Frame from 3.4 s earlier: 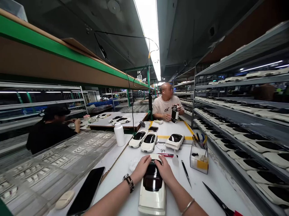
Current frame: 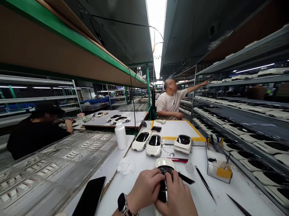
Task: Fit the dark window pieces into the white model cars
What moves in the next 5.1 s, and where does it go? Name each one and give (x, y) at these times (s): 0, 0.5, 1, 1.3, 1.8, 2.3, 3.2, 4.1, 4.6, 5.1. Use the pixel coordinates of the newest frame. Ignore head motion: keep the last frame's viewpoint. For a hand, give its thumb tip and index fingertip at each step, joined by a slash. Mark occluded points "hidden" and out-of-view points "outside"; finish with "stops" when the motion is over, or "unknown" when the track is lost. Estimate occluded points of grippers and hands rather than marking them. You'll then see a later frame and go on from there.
white model car with dark windows: (163, 189) (158, 190) (155, 199) (158, 189) (161, 182) (162, 180) (161, 181) (163, 179) (166, 176) (165, 181)
left hand: (159, 181)/(166, 182) (143, 162)/(149, 164) (153, 170)/(154, 165) (150, 166)/(149, 166) (152, 171)/(145, 168) (153, 213)/(149, 163) (154, 211)/(150, 164) (165, 198)/(167, 183) (165, 198)/(168, 187) (160, 208)/(167, 190)
right hand: (161, 195)/(164, 178) (158, 208)/(157, 182) outside/(154, 189) (175, 208)/(163, 174) (178, 187)/(170, 168) (172, 186)/(169, 165) (170, 188)/(168, 167) (170, 185)/(162, 180) (166, 185)/(162, 187) (163, 180)/(166, 189)

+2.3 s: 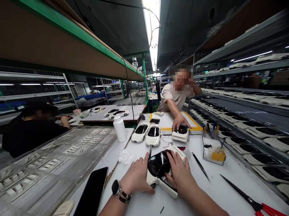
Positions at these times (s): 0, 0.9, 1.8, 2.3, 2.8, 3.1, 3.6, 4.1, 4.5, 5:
white model car with dark windows: (161, 167) (160, 167) (162, 165) (164, 162) (164, 166) (164, 167) (164, 167) (164, 166) (164, 165) (162, 163)
left hand: (153, 195)/(148, 153) (154, 193)/(149, 154) (164, 181)/(166, 169) (164, 181)/(167, 172) (160, 189)/(166, 174) (158, 189)/(165, 173) (159, 187)/(166, 173) (163, 189)/(168, 174) (165, 180)/(168, 175) (171, 178)/(172, 174)
right hand: (170, 171)/(167, 153) (169, 172)/(166, 154) (168, 170)/(161, 167) (164, 170)/(161, 173) (162, 166)/(165, 174) (162, 164)/(166, 172) (163, 164)/(166, 171) (163, 161)/(166, 169) (166, 159)/(166, 163) (133, 215)/(127, 212)

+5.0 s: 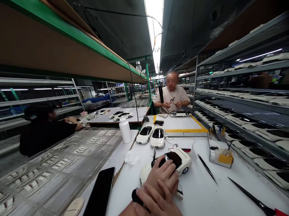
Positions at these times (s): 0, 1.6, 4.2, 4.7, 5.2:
white model car with dark windows: (168, 163) (160, 170) hidden hidden (172, 168)
left hand: (178, 178)/(178, 174) (207, 212)/(201, 189) unknown
right hand: (142, 211)/(136, 208) (142, 207)/(138, 194) unknown

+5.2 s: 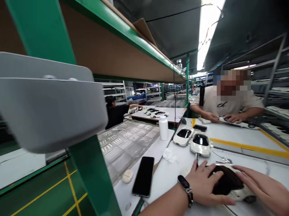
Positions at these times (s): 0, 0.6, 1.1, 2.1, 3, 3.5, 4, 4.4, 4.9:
white model car with dark windows: (225, 182) (223, 180) (220, 180) (226, 190) (228, 192) (235, 190) (228, 188) (225, 188) (225, 188)
left hand: (242, 209)/(226, 171) (241, 204)/(228, 171) (223, 190)/(216, 169) (221, 193)/(220, 175) (221, 192)/(224, 178) (222, 188)/(225, 178) (224, 186)/(224, 177) (222, 189)/(220, 174) (224, 188)/(209, 168)
right hand: (237, 175)/(232, 168) (232, 181)/(223, 169) (231, 183)/(223, 170) (233, 183)/(229, 174) (234, 182)/(229, 174) outside outside outside (271, 212)/outside

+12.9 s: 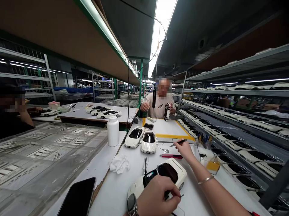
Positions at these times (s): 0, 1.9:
black tweezers: (180, 142) (190, 154)
right hand: (174, 141)/(176, 144) (188, 155)/(189, 155)

